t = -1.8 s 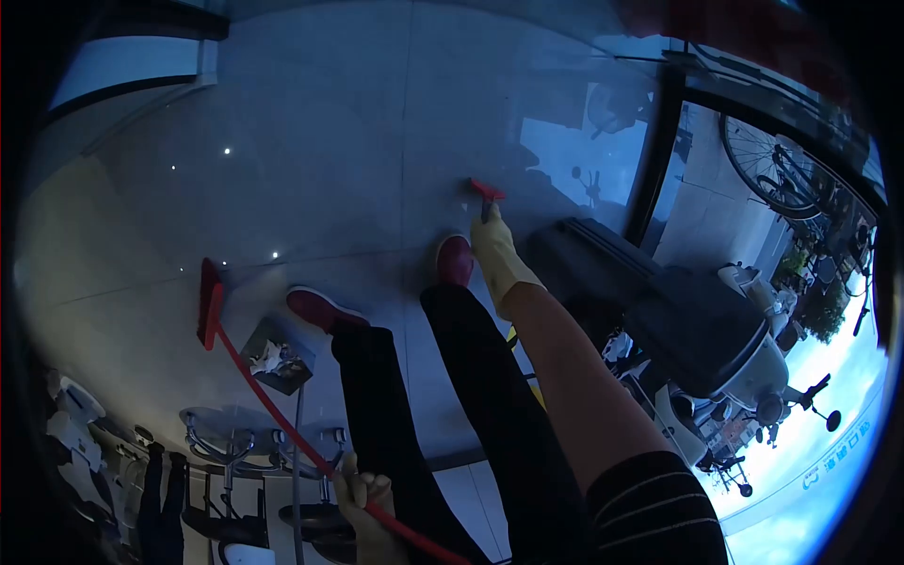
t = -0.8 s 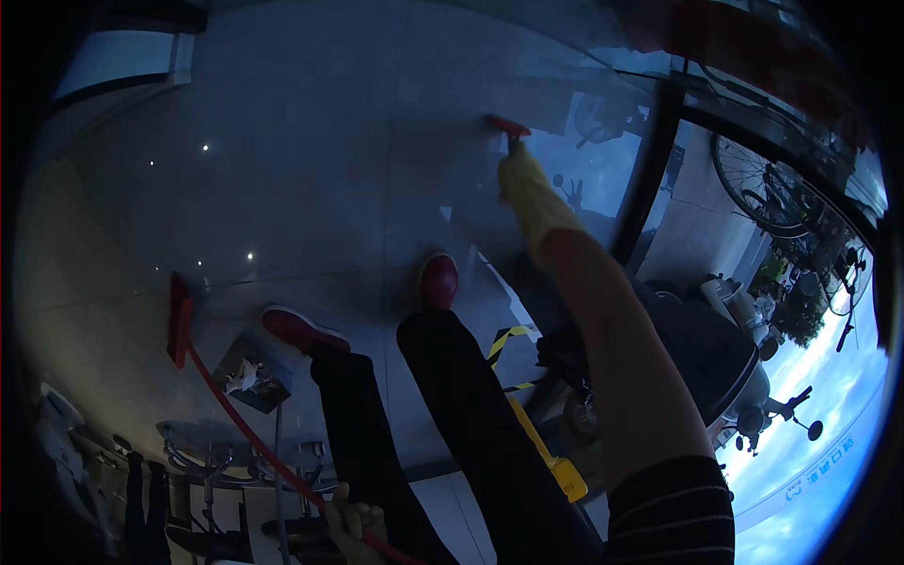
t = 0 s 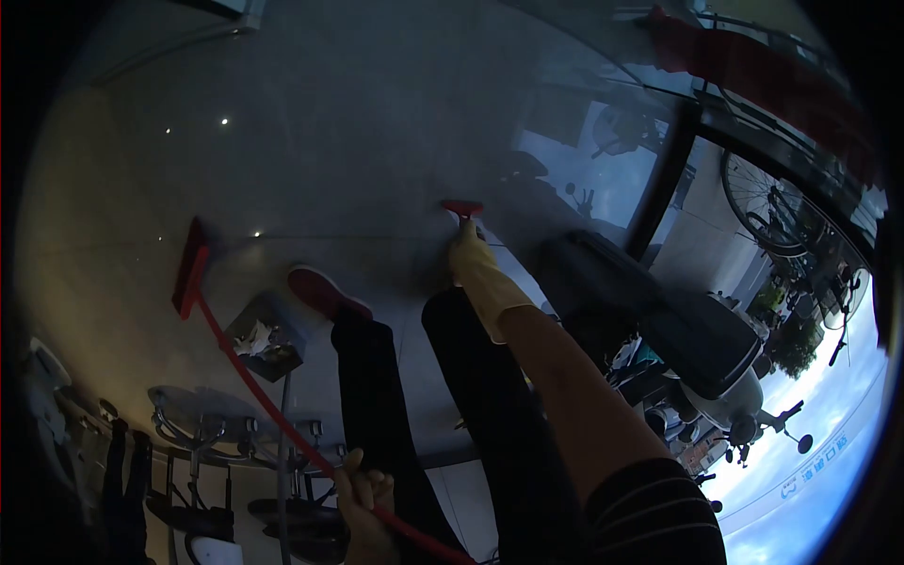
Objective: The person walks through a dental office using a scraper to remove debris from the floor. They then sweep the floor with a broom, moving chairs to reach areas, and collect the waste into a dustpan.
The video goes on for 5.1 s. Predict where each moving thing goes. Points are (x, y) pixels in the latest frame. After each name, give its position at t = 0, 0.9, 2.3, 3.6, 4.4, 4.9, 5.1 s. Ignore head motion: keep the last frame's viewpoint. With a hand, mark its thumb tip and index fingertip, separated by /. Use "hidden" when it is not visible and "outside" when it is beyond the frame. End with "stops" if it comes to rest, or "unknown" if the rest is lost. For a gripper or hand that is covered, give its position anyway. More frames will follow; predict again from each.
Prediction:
red broom: (247, 379) (229, 398) (214, 428) (736, 366) outside hidden hidden
red and grey hand scraper: (463, 219) (345, 273) (372, 385) (664, 438) outside hidden hidden
grey long-handled dustpan: (267, 342) (267, 342) (267, 342) (267, 342) (267, 342) (248, 358) (222, 381)
left hand: (330, 474)/(356, 452) (313, 493)/(330, 479) (312, 493)/(323, 475) outside (276, 551)/(293, 537) (260, 544)/(262, 543) outside/(244, 563)
right hand: (457, 238)/(469, 214) (371, 301)/(357, 273) (392, 446)/(408, 420) (681, 411)/(666, 423) outside unknown

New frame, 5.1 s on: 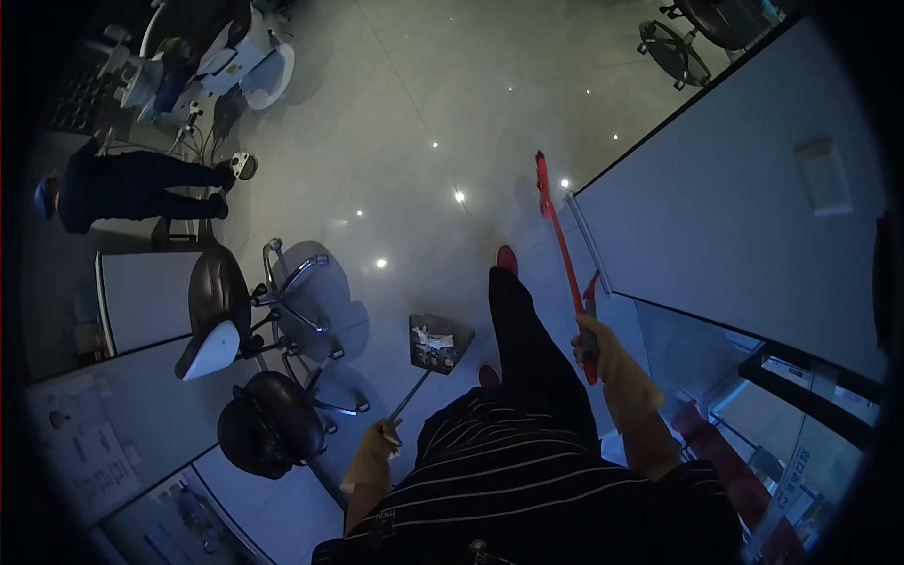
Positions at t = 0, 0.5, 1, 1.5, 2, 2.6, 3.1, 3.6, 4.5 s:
red broom: (564, 254) (524, 115) (387, 104) (254, 183) (303, 71) (204, 159) (284, 54) (278, 66) (284, 141)
red and grey hand scraper: (589, 302) (549, 127) (430, 98) (272, 163) (324, 46) (215, 142) (301, 39) (300, 49) (311, 106)
grey long-handled dustpan: (438, 346) (400, 309) (397, 288) (390, 272) (382, 270) stops
left hand: (387, 419)/(398, 418) (360, 392)/(369, 383) (360, 334)/(369, 326) (370, 306)/(376, 299) (366, 278)/(380, 291) (246, 214)/(253, 226) (254, 231)/(257, 237) (281, 140)/(287, 148) (296, 129)/(308, 131)
right hand: (582, 314)/(578, 328) (548, 120)/(541, 133) (432, 102)/(441, 120) (269, 166)/(277, 174) (318, 51)/(328, 56) (214, 139)/(217, 147) (297, 38)/(296, 49) (301, 44)/(301, 55) (300, 110)/(316, 111)

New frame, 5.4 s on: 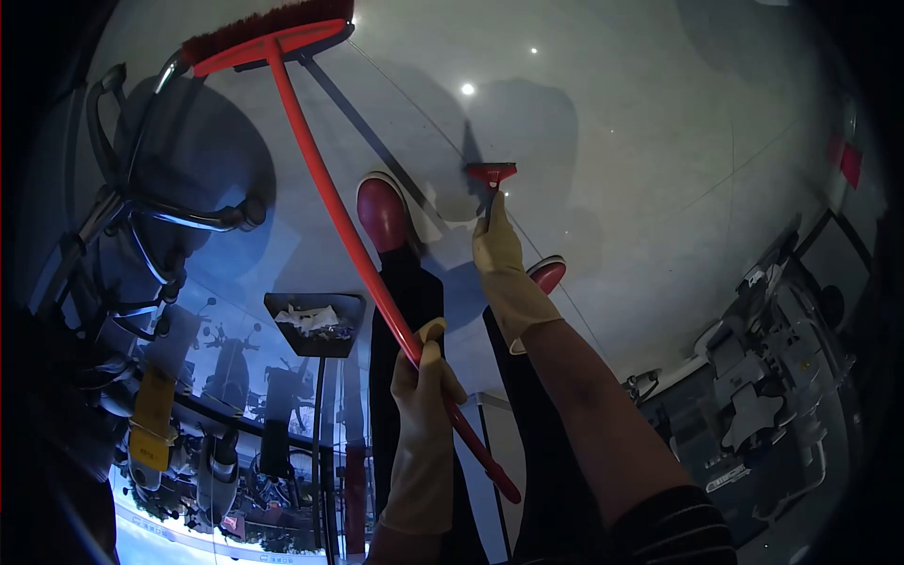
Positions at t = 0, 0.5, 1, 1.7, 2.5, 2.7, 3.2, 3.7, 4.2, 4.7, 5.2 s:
red broom: (343, 226) (305, 220) (276, 213) (287, 217) (221, 167) (231, 147) (227, 159) (257, 203) hidden (714, 395) (687, 531)
red and grey hand scraper: (492, 192) (435, 174) (406, 98) (477, 120) outside outside outside (567, 401) outside (706, 468) (673, 528)
left hand: (429, 345)/(440, 330) (417, 355)/(430, 339) (396, 357)/(411, 340) (400, 349)/(417, 334) (343, 316)/(365, 301) (333, 302)/(356, 290) (341, 309)/(362, 294) (432, 358)/(421, 324) unknown
right hand: (481, 209)/(502, 188) (432, 207)/(446, 172) (397, 123)/(420, 99) (474, 135)/(479, 122) outside outside (321, 15)/outside (554, 444)/(539, 413) outside/(238, 550) (692, 480)/(682, 481) (658, 545)/(650, 535)

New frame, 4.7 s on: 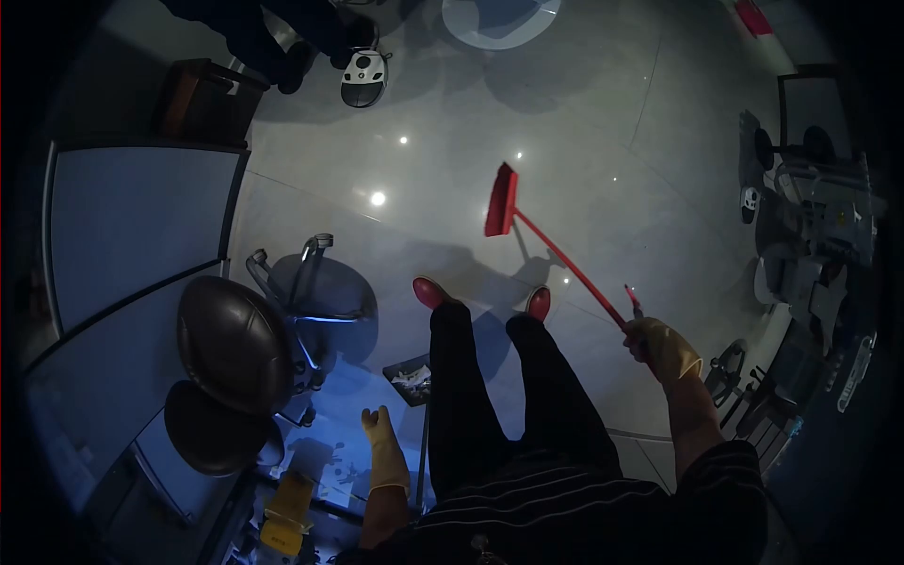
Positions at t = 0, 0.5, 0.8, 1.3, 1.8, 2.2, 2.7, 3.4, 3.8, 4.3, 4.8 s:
red broom: (565, 260) (593, 328) (596, 336) (628, 388) (629, 512) (634, 489) (689, 363) (744, 361) (746, 328) (732, 393) (739, 414)
red and grey hand scraper: (637, 311) (646, 366) (647, 366) (667, 439) (631, 524) (638, 504) (696, 376) (741, 372) (752, 365) (731, 419) (734, 440)
grey long-handled dustpan: (411, 380) (411, 380) (411, 380) (411, 380) (428, 393) (451, 366) (552, 275) (614, 226) (614, 227) (617, 262) (623, 318)
left hand: (380, 406)/(362, 406) (468, 488)/(457, 482) (402, 517)/(403, 512) (385, 510)/(403, 502) (440, 481)/(441, 478) (460, 454)/(454, 449) (561, 410)/(565, 413) (647, 283)/(647, 298) (651, 270)/(650, 282) (639, 318)/(639, 325) (621, 381)/(620, 379)
right hand: (629, 323)/(628, 331) (644, 387)/(637, 386) (641, 381)/(636, 378) (655, 460)/(658, 456) (620, 537)/(619, 534) (635, 502)/(632, 502) (701, 372)/(698, 377) (737, 365)/(731, 368) (752, 368)/(743, 368) (728, 423)/(718, 426) (730, 447)/(722, 448)

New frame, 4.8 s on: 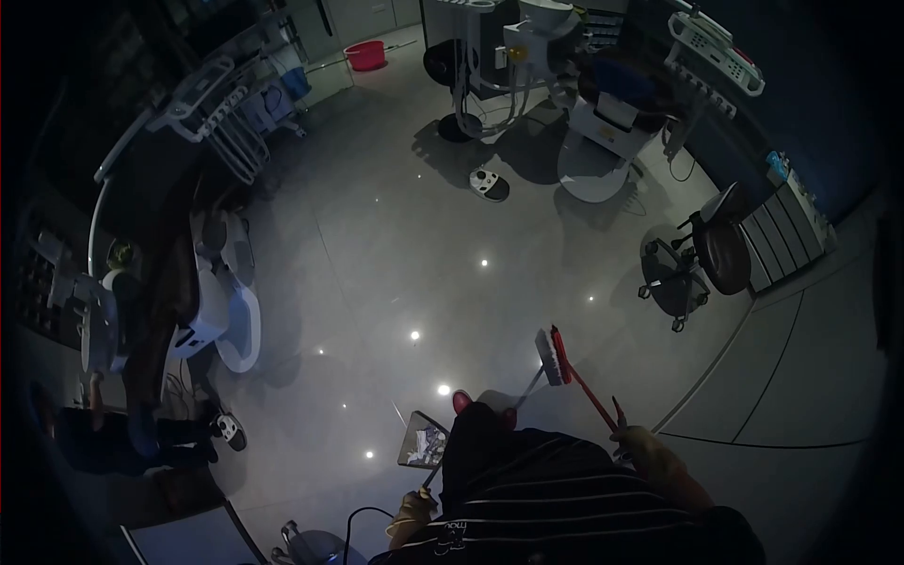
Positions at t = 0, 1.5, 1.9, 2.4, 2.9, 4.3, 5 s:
red broom: (589, 394) (689, 427) (687, 419) (664, 401) hidden hidden hidden
red and grey hand scraper: (620, 418) (712, 438) (716, 429) (721, 401) (609, 273) (424, 83) (402, 23)
grey long-handled dustpan: (422, 442) hidden hidden (499, 446) hidden hidden hidden
left hand: (395, 506)/(406, 502) (486, 391)/(476, 390) (494, 404)/(478, 404) (487, 402)/(472, 410) (418, 341)/(420, 349) (338, 166)/(341, 169) (338, 83)/(341, 89)
right hand: (613, 437)/(616, 441) (715, 458)/(715, 455) (723, 436)/(720, 440) (710, 402)/(712, 398) (614, 301)/(615, 295) (427, 87)/(432, 87) (399, 25)/(404, 28)

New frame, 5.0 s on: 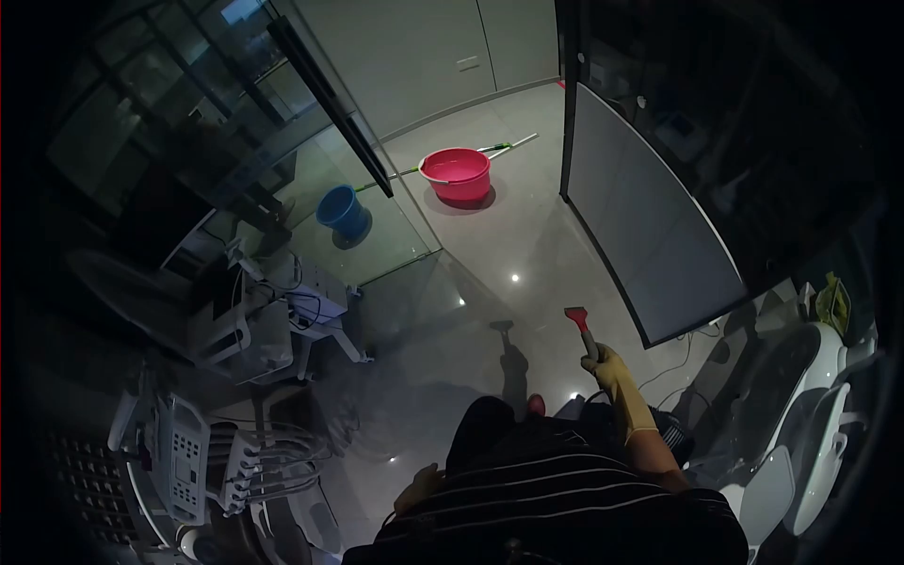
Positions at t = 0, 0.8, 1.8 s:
red and grey hand scraper: (585, 333) (555, 155) (503, 60)
left hand: (434, 455)/(439, 453) (448, 169)/(450, 175) (456, 129)/(460, 134)
right hand: (583, 362)/(587, 352) (550, 164)/(556, 169) (507, 61)/(512, 61)

